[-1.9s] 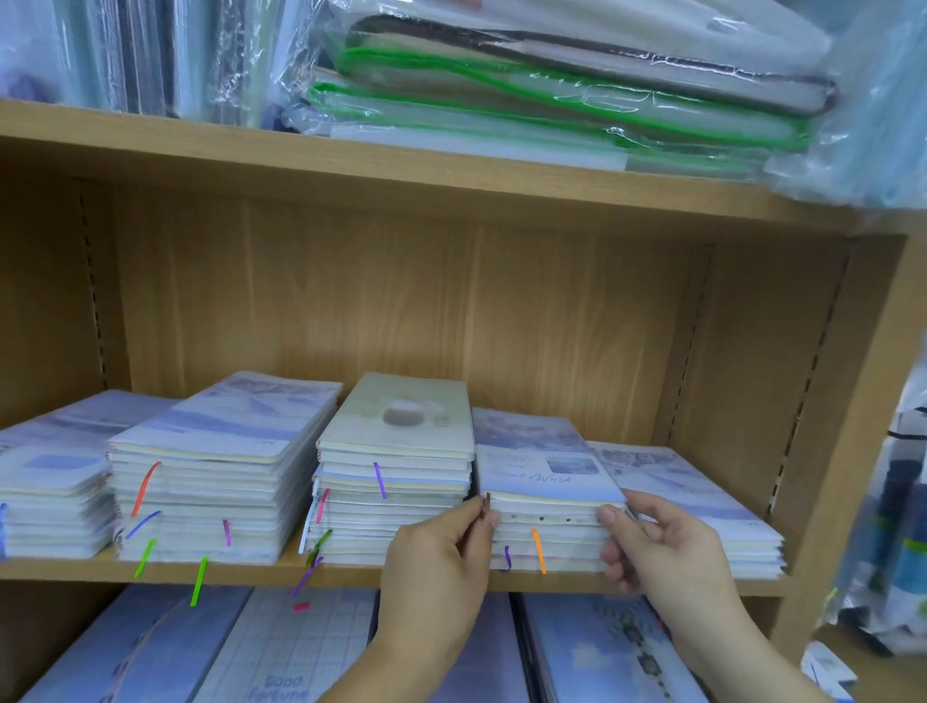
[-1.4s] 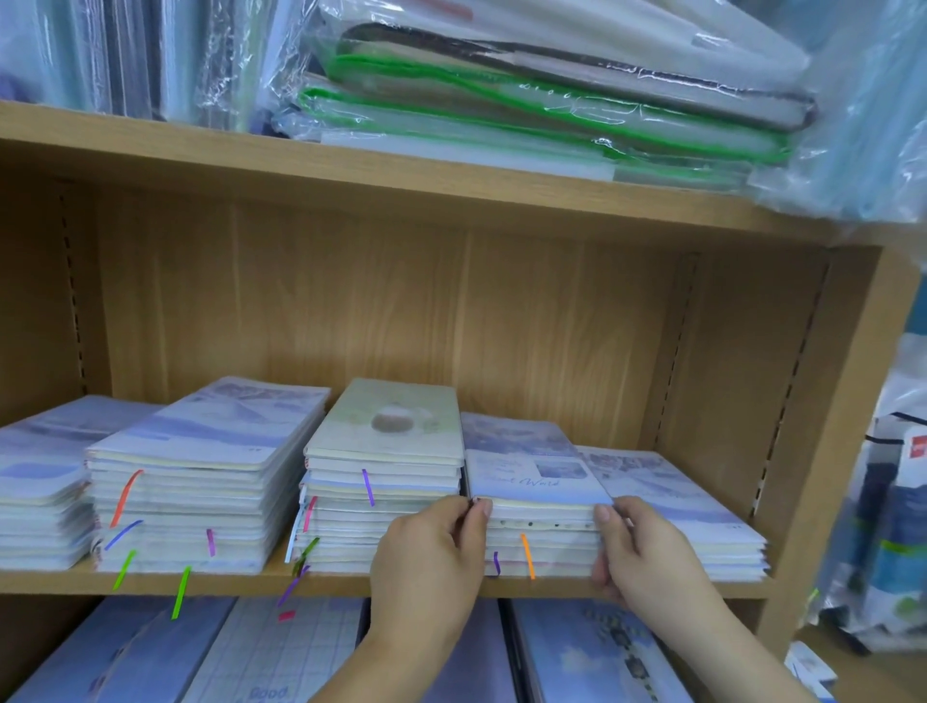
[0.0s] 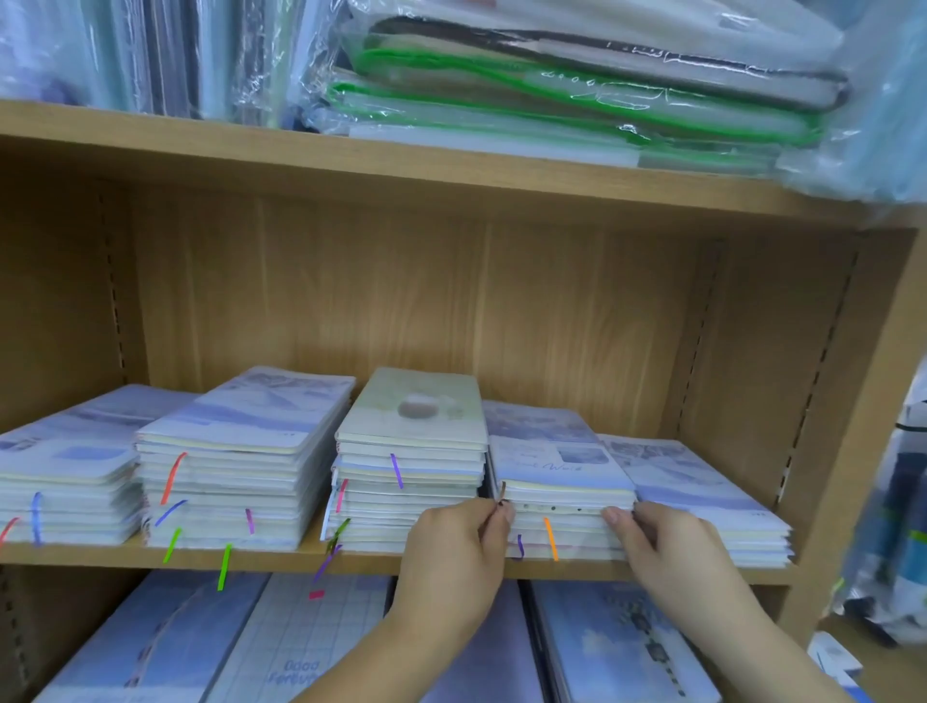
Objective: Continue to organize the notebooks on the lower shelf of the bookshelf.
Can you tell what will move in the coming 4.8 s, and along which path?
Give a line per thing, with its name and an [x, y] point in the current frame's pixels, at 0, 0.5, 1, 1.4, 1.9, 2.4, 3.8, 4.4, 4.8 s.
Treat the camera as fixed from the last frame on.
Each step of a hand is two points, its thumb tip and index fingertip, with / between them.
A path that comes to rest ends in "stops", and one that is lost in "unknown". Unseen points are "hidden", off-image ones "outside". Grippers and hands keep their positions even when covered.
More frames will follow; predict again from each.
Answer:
stack of blue notebooks with orange ribbon: [556, 475] [583, 469] stops
left hand: [506, 504]/[486, 546] [313, 549]/[313, 561] [343, 541]/[310, 569] [338, 525]/[311, 554] [333, 519]/[317, 521] [329, 501]/[315, 524] [358, 453]/[325, 454] [351, 470]/[326, 472] [167, 549]/[148, 563]
right hand: [610, 509]/[648, 558] [444, 538]/[489, 578] [434, 535]/[475, 567] [434, 525]/[481, 562] [430, 519]/[469, 546] [430, 509]/[470, 542] [446, 461]/[479, 478] [449, 454]/[486, 492] [263, 511]/[321, 536]

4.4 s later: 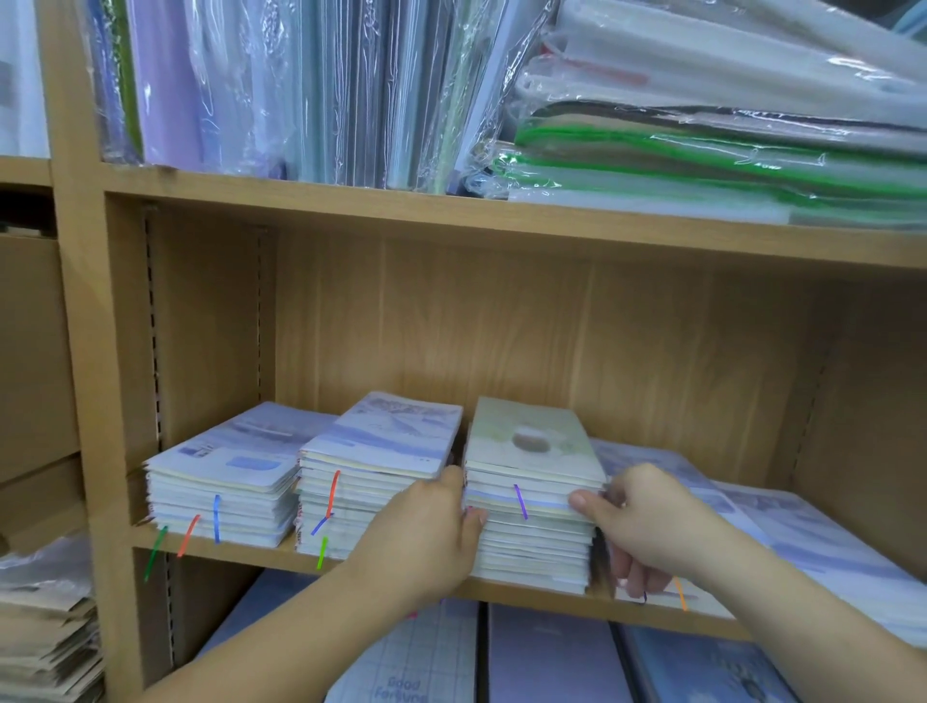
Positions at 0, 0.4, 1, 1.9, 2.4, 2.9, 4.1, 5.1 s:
stack of notebooks with green cover: [532, 486] [566, 478] stops
left hand: [486, 500]/[462, 498] [329, 558]/[314, 568] [312, 546]/[287, 562] [308, 528]/[284, 564] [302, 507]/[277, 552] [302, 496]/[308, 512] [300, 491]/[286, 532] [313, 468]/[297, 464]
right hand: [576, 491]/[614, 533] [415, 531]/[461, 560] [393, 560]/[431, 572] [399, 543]/[428, 568] [403, 520]/[423, 546] [388, 510]/[409, 537] [394, 510]/[417, 550] [402, 470]/[436, 501]

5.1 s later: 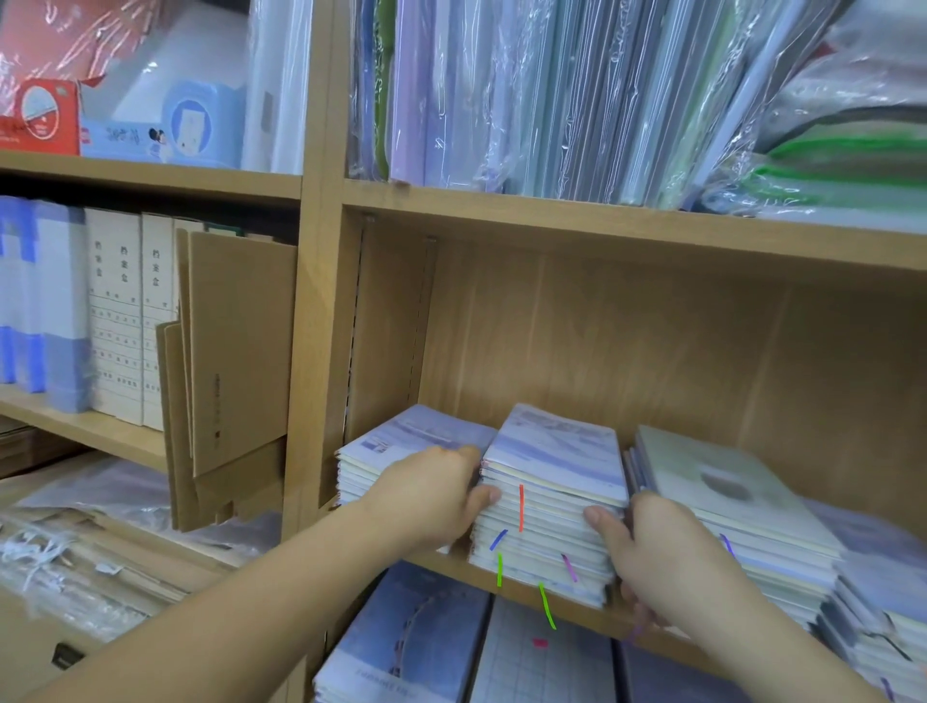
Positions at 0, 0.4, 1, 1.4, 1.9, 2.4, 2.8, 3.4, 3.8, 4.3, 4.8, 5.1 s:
short stack of lavender notebooks with blue ribbon: [398, 449] [398, 449] [398, 449] [391, 472] [395, 468] [405, 470] [410, 468] [415, 470] [416, 478] stops
left hand: [497, 481]/[475, 474] [497, 460]/[475, 482] [321, 534]/[323, 528] [350, 505]/[336, 513] [350, 505]/[338, 518] [352, 488]/[348, 492] [360, 468]/[346, 467] [355, 459]/[343, 470] [335, 558]/[331, 553] outside outside outside
right hand: [589, 498]/[625, 537] [599, 488]/[621, 535] [431, 548]/[456, 578] [424, 526]/[450, 544] [424, 522]/[451, 560] [428, 511]/[447, 546] [436, 474]/[453, 517] [447, 481]/[451, 499] [410, 567]/[450, 605] outside outside outside

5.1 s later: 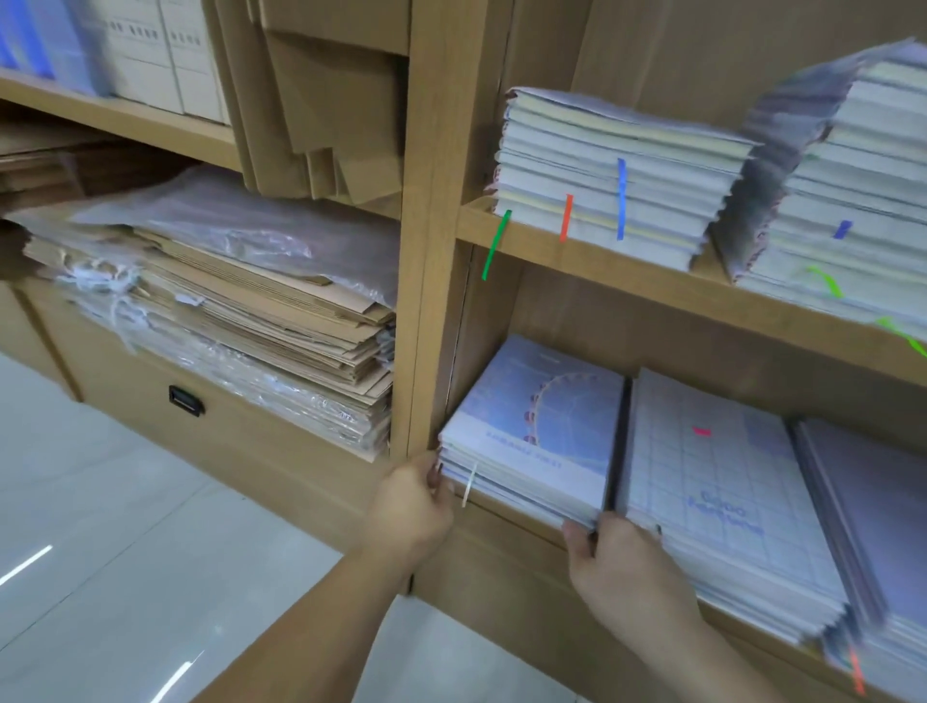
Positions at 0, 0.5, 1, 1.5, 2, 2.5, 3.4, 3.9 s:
left hand: [447, 480]/[448, 483] [444, 482]/[442, 490] [441, 465]/[443, 441] [450, 489]/[452, 468] [463, 457]/[448, 452] [455, 448]/[449, 463] [457, 471]/[448, 448] [449, 469]/[449, 480]
right hand: [566, 515]/[587, 549] [559, 522]/[573, 561] [566, 489]/[596, 529] [551, 521]/[581, 538] [566, 494]/[589, 544] [573, 496]/[589, 528] [567, 525]/[582, 557] [570, 529]/[580, 557]

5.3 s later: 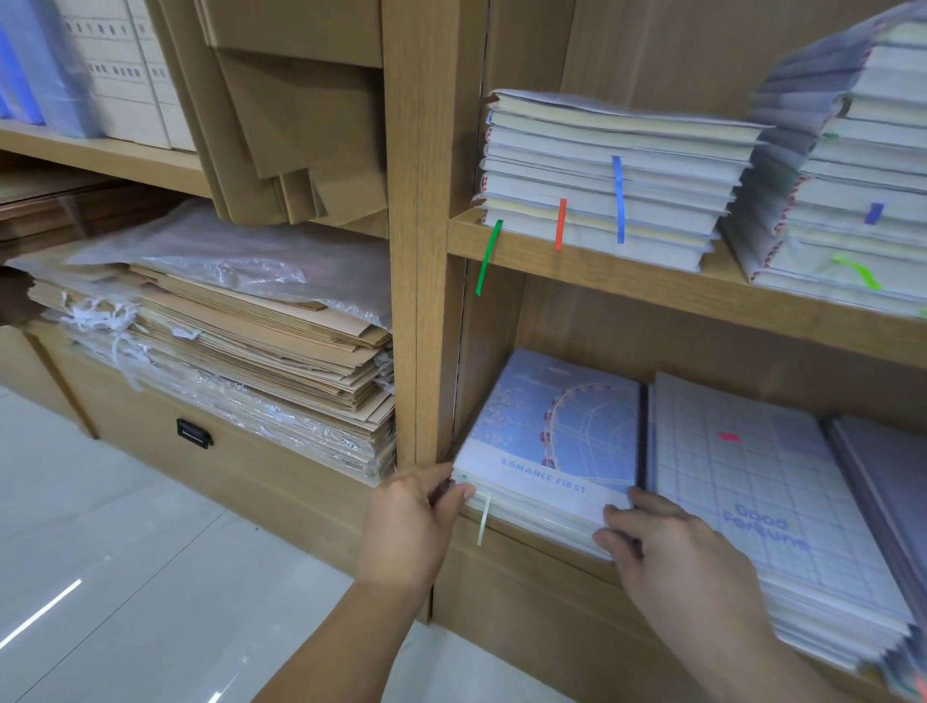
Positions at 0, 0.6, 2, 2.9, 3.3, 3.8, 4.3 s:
stack of grid-pattern Good Fortune notebooks: [768, 510] [768, 510] [757, 507] [728, 500] stops
stack of plain purple notebooks: [891, 507] [891, 507] [891, 507] [891, 507] [891, 507] [910, 565] outside
left hand: [466, 482]/[459, 469] [642, 583]/[623, 601] [684, 542]/[652, 559] [839, 667]/[806, 647] outside outside/[914, 696] outside
right hand: [599, 519]/[595, 512] [785, 600]/[827, 647] [859, 594]/outside outside outside outside outside

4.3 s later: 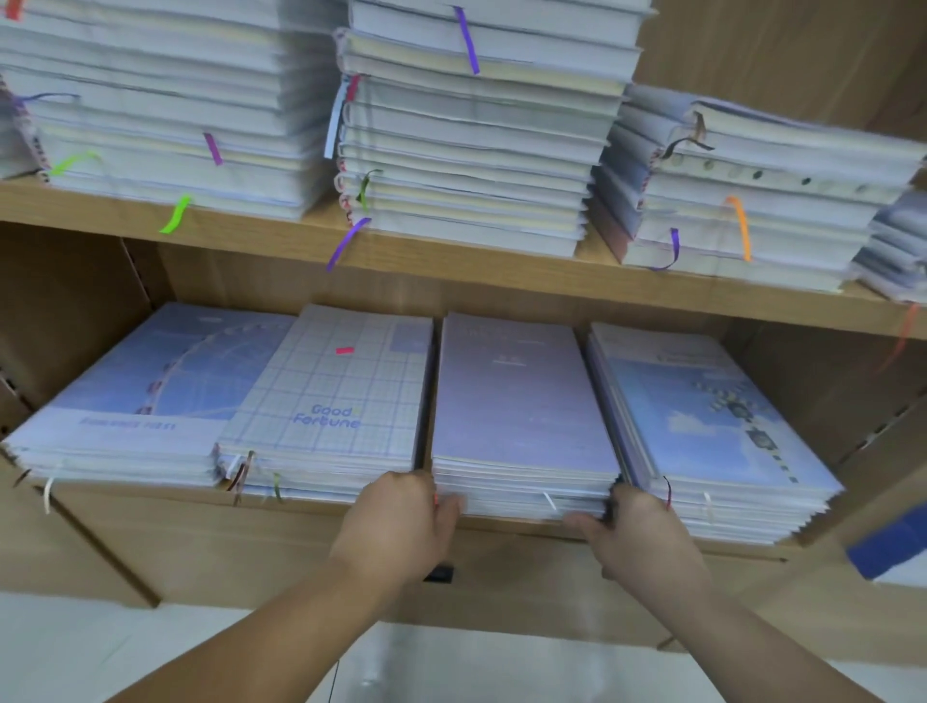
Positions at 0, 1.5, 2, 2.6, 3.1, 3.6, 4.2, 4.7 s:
stack of sky-blue railway crossing notebooks: [707, 428] [707, 428] [707, 428] [685, 436] [687, 438] [695, 437] stops
left hand: [460, 486]/[428, 510] [466, 460]/[422, 474] [659, 562]/[624, 550] [650, 518]/[627, 520] [617, 532]/[618, 523] [686, 493]/[650, 498] [701, 482]/[658, 489] [698, 480]/[659, 483]
right hand: [563, 512]/[604, 526] [577, 488]/[612, 509] [738, 527]/[780, 553] [745, 540]/[780, 544] [753, 541]/[772, 541] [776, 514]/[812, 523] [805, 494]/[816, 483] [810, 496]/[814, 504]

